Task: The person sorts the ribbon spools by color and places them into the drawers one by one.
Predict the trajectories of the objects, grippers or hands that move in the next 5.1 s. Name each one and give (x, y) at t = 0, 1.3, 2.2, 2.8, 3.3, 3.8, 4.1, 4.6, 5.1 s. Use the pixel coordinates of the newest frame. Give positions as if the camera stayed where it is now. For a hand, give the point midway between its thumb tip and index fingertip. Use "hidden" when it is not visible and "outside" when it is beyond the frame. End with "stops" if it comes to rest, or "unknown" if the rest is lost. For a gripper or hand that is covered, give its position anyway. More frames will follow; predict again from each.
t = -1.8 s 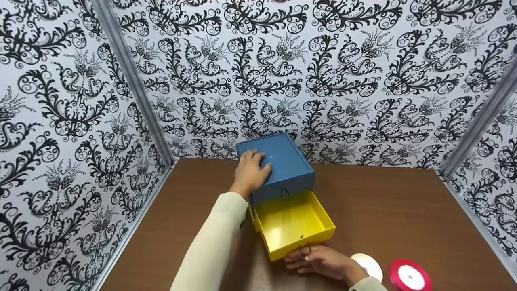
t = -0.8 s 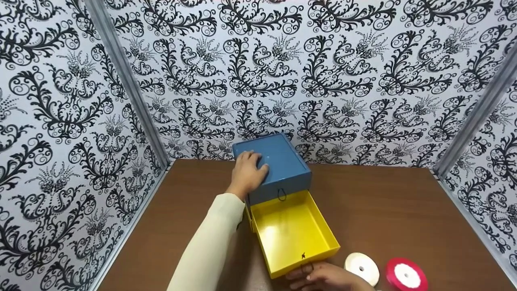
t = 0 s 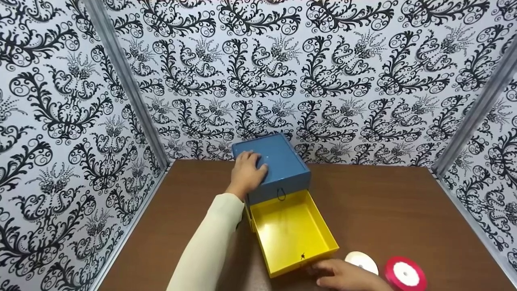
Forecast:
white ribbon spool: (360, 268) (359, 268) (360, 269) (361, 266) (361, 257) (354, 245) (350, 240) (345, 232) (329, 225)
right hand: (315, 278) (347, 267) (350, 269) (352, 266) (355, 255) (347, 245) (343, 240) (338, 232) (322, 227)

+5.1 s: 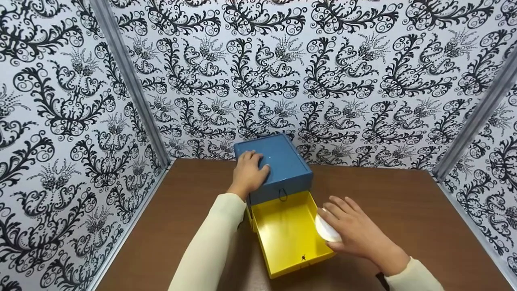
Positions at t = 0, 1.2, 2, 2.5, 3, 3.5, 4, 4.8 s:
white ribbon spool: (330, 226) (302, 220) (293, 222) stops
right hand: (324, 228) (295, 223) (288, 228) (286, 229) (285, 230) (285, 231) (285, 231) (316, 222)

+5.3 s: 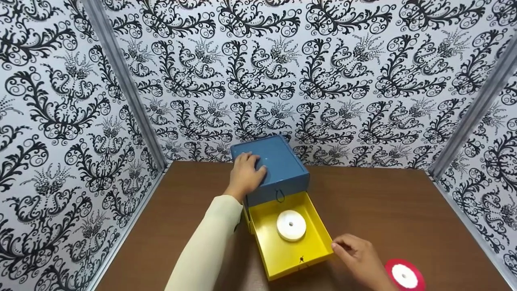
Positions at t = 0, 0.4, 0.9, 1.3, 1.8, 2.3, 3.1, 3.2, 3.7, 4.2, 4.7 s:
yellow drawer with black loop pull: (292, 235) (292, 235) (292, 235) (292, 235) (292, 235) (292, 235) (290, 231) (289, 229) (286, 224) (283, 219) (280, 213)
right hand: (334, 248) (340, 252) (337, 268) (322, 272) (308, 278) (298, 280) (293, 274) (293, 270) (289, 258) (284, 246) (278, 232)

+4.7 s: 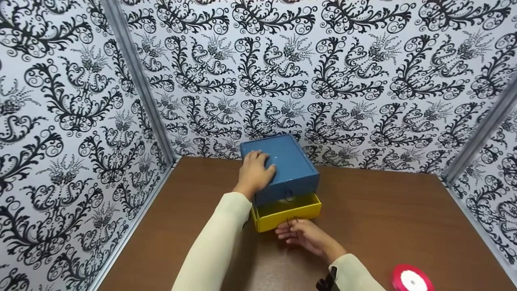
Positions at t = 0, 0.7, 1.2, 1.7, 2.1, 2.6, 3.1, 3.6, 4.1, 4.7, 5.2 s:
right hand: (285, 231) (281, 219) (280, 219) (296, 220) (300, 223) (288, 228) (281, 227) (282, 228) (283, 231) (284, 234) (287, 243)

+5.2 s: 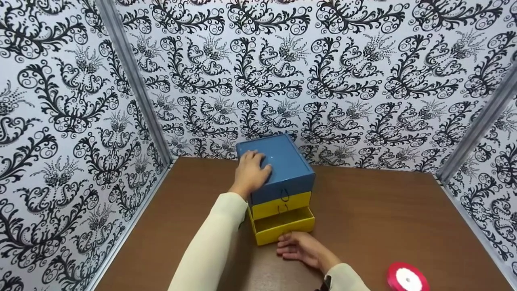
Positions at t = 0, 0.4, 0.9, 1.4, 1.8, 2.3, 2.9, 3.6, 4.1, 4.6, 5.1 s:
yellow drawer with black loop pull: (284, 226) (285, 230) (288, 236) (290, 240) (292, 243) (293, 246) stops
right hand: (284, 242) (288, 251) (293, 260) (297, 270) (300, 277) (303, 284) (303, 287) outside (329, 280) (371, 260) (393, 269)

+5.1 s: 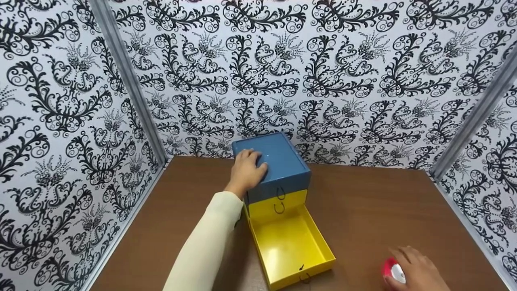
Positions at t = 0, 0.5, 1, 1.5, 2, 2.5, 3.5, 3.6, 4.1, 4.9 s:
red ribbon spool: (401, 274) (402, 275) (402, 275) (401, 274) (398, 269) (390, 263) (364, 251) (359, 249) (345, 244) (333, 238)
right hand: (389, 265) (390, 272) (391, 276) (391, 275) (389, 270) (382, 264) (356, 253) (352, 251) (338, 246) (326, 242)

